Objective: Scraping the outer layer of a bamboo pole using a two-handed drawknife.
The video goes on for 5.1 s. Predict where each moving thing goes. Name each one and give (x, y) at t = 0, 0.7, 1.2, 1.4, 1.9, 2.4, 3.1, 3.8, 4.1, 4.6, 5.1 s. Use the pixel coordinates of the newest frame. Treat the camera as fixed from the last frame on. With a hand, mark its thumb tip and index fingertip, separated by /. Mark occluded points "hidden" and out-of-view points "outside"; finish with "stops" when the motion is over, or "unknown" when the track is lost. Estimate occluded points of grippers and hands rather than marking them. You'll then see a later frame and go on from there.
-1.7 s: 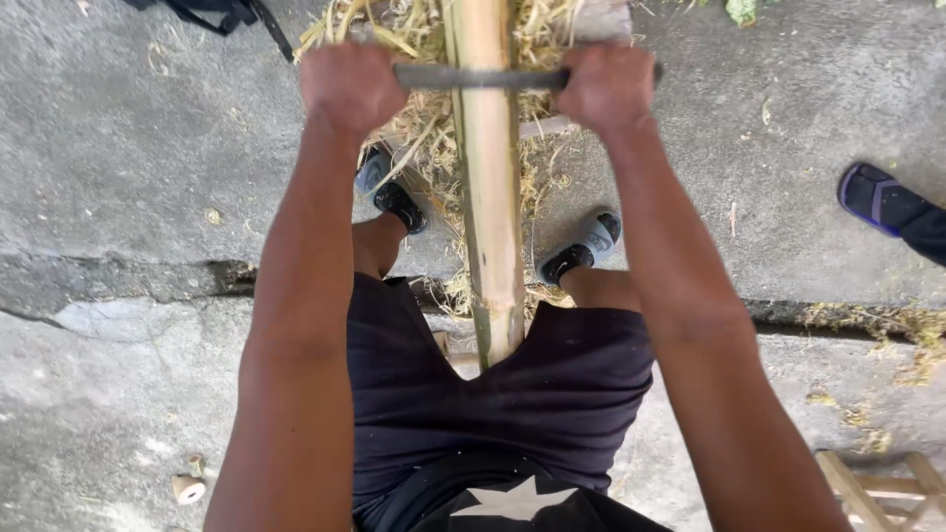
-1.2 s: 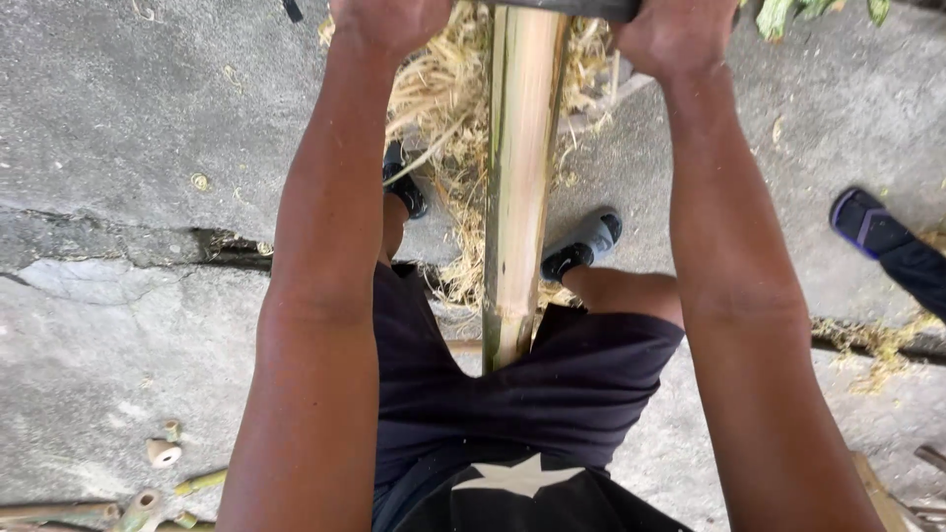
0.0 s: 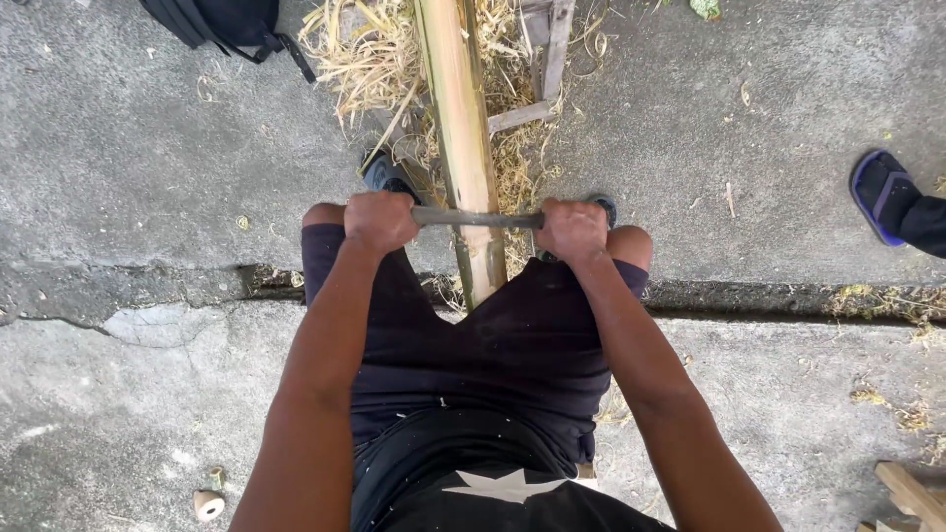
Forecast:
two-handed metal drawknife: (477, 219) (477, 213) (467, 124) (463, 219) (465, 149) (465, 178) (466, 197) (474, 48) (446, 144) (447, 191) (451, 179)
left hand: (413, 218)/(405, 217) (407, 205)/(399, 210) (419, 97)/(381, 114) (392, 199)/(388, 197) (393, 128)/(384, 127) (397, 154)/(387, 162) (396, 169)/(388, 178) (402, 25)/(388, 26) (367, 117)/(363, 129) (374, 170)/(374, 168) (385, 162)/(382, 157)
right hand: (539, 222)/(548, 218) (539, 205)/(553, 201) (531, 118)/(544, 135) (527, 218)/(532, 216) (532, 162)/(538, 167) (527, 186)/(538, 188) (534, 192)/(541, 200) (539, 57)/(548, 63) (518, 145)/(526, 161) (504, 206)/(512, 208) (508, 199)/(515, 201)

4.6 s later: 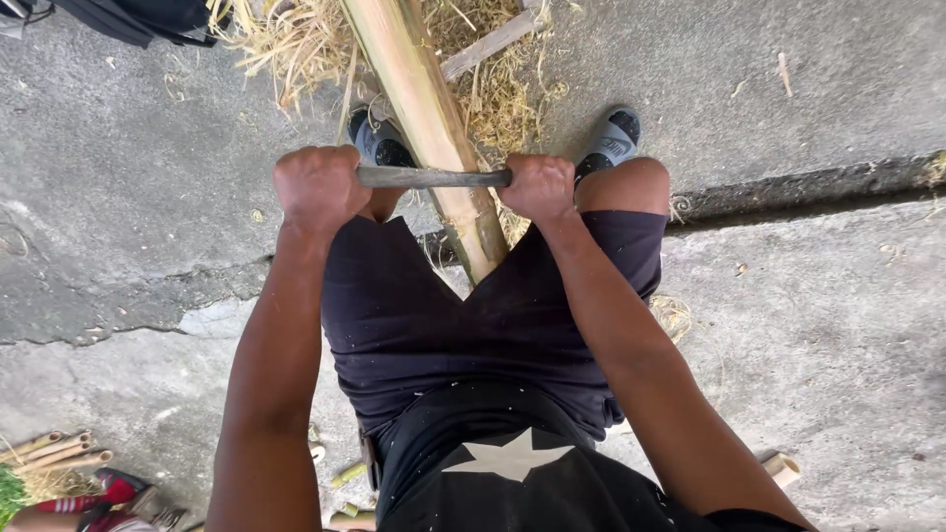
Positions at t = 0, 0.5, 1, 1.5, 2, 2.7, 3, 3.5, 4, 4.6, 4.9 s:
two-handed metal drawknife: (433, 177) (435, 160) (440, 117) (443, 145) (437, 165) (449, 158) (443, 114) (439, 156) (439, 131) (456, 103) (446, 150)
left hand: (348, 178)/(347, 175) (356, 165)/(352, 159) (356, 105)/(355, 101) (353, 131)/(346, 143) (351, 149)/(348, 152) (366, 135)/(362, 138) (368, 78)/(356, 77) (356, 135)/(350, 141) (354, 105)/(347, 108) (374, 59)/(369, 59) (359, 135)/(353, 140)
right hand: (503, 175)/(512, 175) (507, 163)/(516, 164) (508, 132)/(517, 137) (507, 150)/(518, 163) (503, 164)/(511, 165) (506, 172)/(515, 175) (500, 141)/(507, 141) (499, 172)/(509, 173) (494, 161)/(504, 163) (507, 143)/(508, 150) (505, 160)/(513, 169)

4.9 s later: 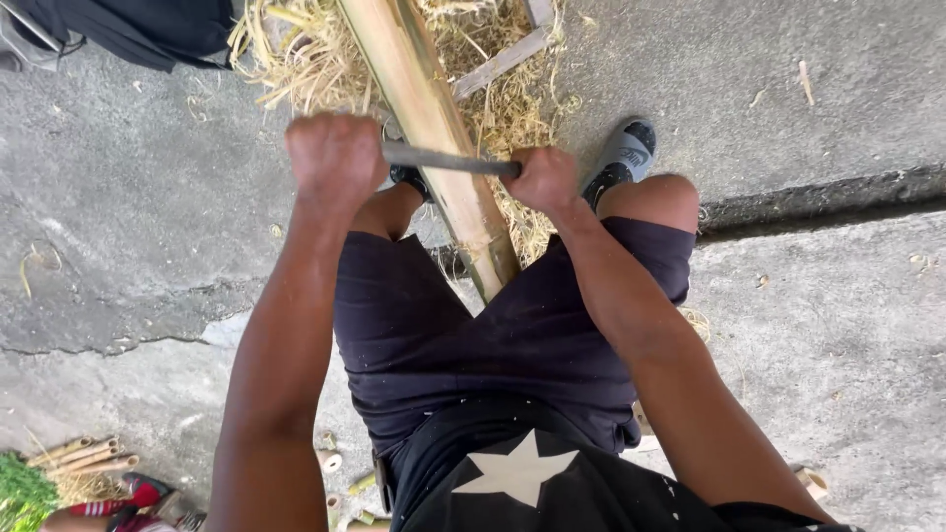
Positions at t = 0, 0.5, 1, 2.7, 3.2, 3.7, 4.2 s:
two-handed metal drawknife: (449, 161) (455, 128) (447, 158) (438, 25) (466, 183) (422, 42) outside
left hand: (364, 149)/(357, 154) (374, 96)/(367, 101) (362, 138)/(351, 153) unknown
right hand: (509, 170)/(517, 178) (510, 150)/(514, 160) (509, 160)/(520, 164) (521, 28)/(532, 35) (541, 171)/(555, 173) (515, 40)/(538, 37) outside/(531, 3)

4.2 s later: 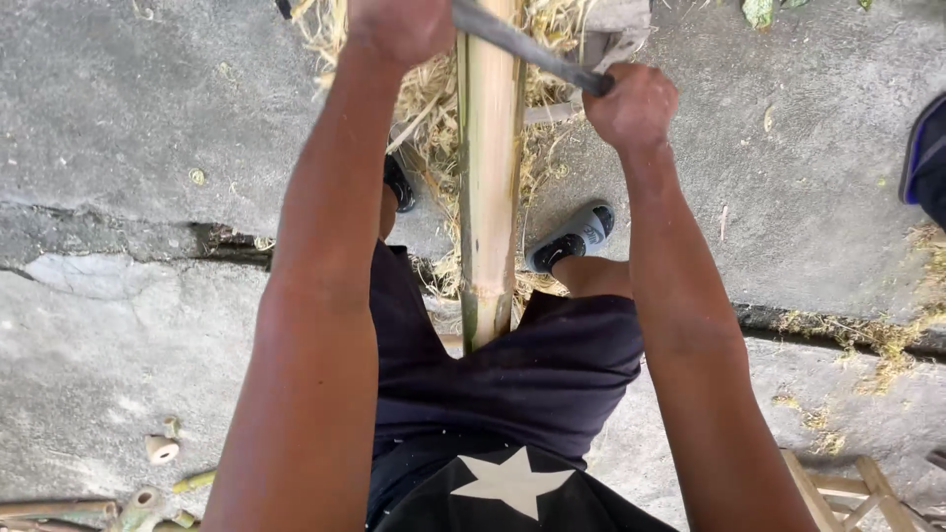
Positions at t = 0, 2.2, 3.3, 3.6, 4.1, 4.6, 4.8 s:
two-handed metal drawknife: (526, 47) (516, 34) (493, 154) (495, 211) (497, 258) (474, 106) (449, 33)
right hand: (597, 82)/(608, 106) (600, 27)/(618, 29) (570, 163)/(582, 167) (564, 218)/(577, 215) (570, 269)/(580, 257) (551, 99)/(568, 99) (536, 24)/(556, 25)

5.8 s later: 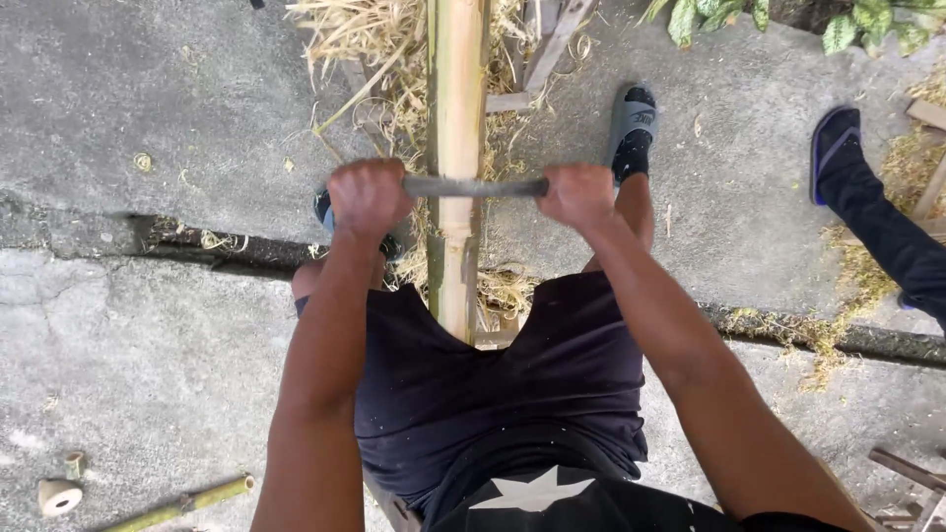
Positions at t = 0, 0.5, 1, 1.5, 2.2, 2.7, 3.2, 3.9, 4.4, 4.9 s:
two-handed metal drawknife: (473, 188) (471, 56) (468, 127) (482, 233) outside outside (493, 203) (497, 202) outside outside
left hand: (394, 178)/(392, 184) (393, 32)/(377, 54) (392, 100)/(378, 129) (405, 229)/(402, 230) outside unknown
right hand: (538, 193)/(550, 194) (540, 58)/(561, 71) (525, 130)/(545, 140) (546, 232)/(557, 223) outside outside (554, 213)/(565, 204) (564, 183)/(573, 193) outside outside

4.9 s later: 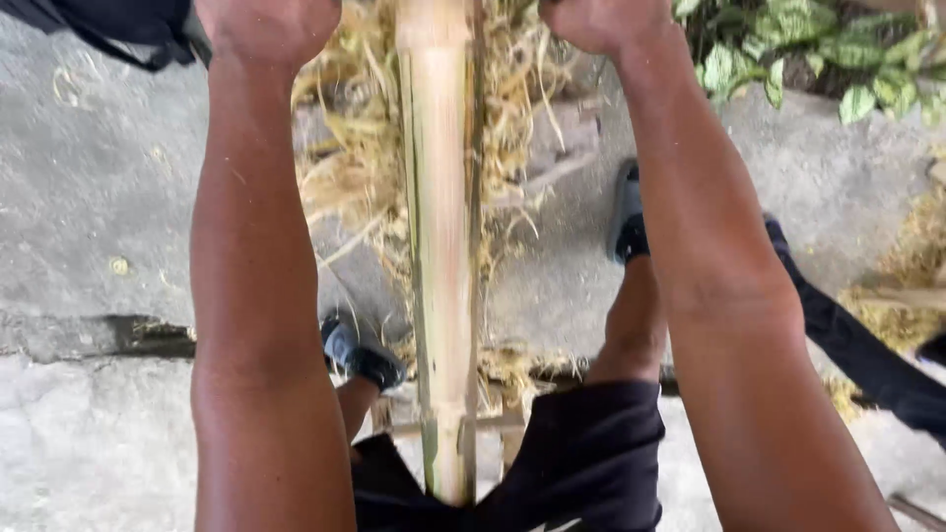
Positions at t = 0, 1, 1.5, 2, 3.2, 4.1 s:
two-handed metal drawknife: (449, 140) (440, 325) (427, 136) (462, 360) (445, 336) (438, 305)
right hand: (549, 26)/(558, 20) (518, 314)/(529, 313) (507, 138)/(522, 137) (528, 355)/(538, 349) (489, 339)/(526, 334) (489, 312)/(524, 316)

